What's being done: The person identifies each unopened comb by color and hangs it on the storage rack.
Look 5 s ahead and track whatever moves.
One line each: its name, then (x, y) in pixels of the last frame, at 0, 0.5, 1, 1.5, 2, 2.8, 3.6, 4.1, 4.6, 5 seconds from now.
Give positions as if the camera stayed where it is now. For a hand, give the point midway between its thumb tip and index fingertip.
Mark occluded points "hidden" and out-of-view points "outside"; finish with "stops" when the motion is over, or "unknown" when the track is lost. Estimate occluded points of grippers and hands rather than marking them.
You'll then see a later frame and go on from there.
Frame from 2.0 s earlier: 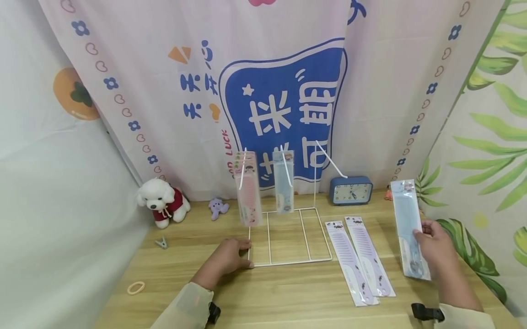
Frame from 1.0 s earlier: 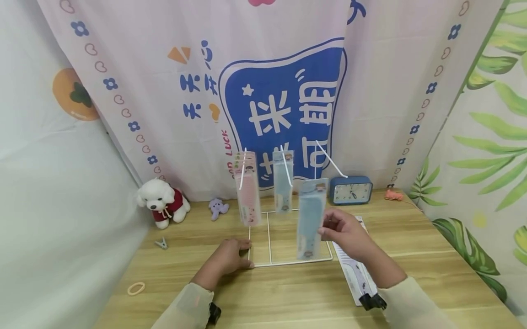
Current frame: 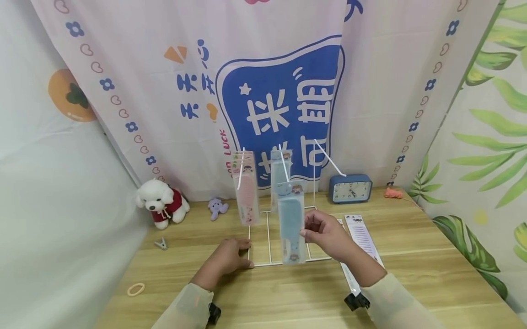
blue comb in clear packaging: (291, 223) (289, 214) (285, 194) (283, 185) stops
purple comb in clear packaging: (363, 247) (363, 247) (363, 247) (363, 247) (363, 247) (366, 255) (377, 252) (378, 248) (375, 213) (359, 212)
right hand: (293, 229) (290, 218) (286, 197) (285, 191) (284, 191) (351, 234) (376, 251) (376, 237) (378, 219) (359, 220)

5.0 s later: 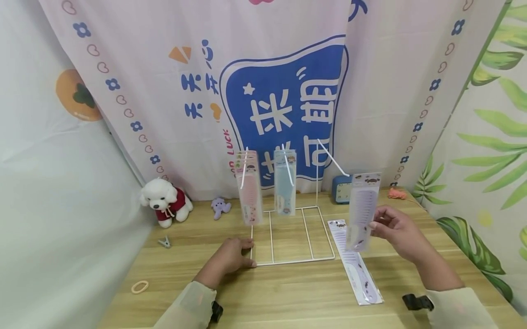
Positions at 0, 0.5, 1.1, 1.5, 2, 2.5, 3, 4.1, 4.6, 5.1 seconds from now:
purple comb in clear packaging: (361, 212) (346, 214) (341, 211) (327, 189) (320, 177) (319, 174) stops
purple comb in clear packaging: (354, 262) (354, 262) (354, 262) (354, 262) (354, 262) (354, 262) (354, 262) (355, 258) (359, 258) (368, 255)
right hand: (362, 220) (348, 221) (342, 216) (328, 194) (320, 184) (321, 183) (324, 181) (349, 254) (355, 256) (364, 245)

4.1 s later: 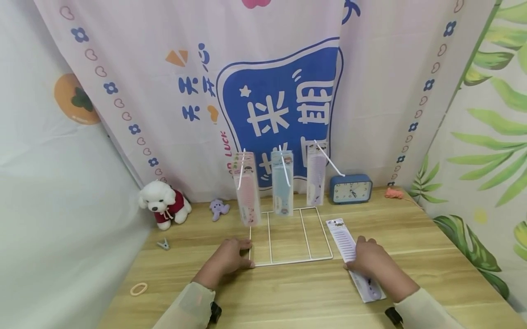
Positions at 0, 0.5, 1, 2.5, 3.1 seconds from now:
purple comb in clear packaging: (352, 257) (357, 257) (365, 254) (339, 213) (324, 191)
right hand: (346, 254) (352, 255) (361, 244) (341, 219) (326, 197)

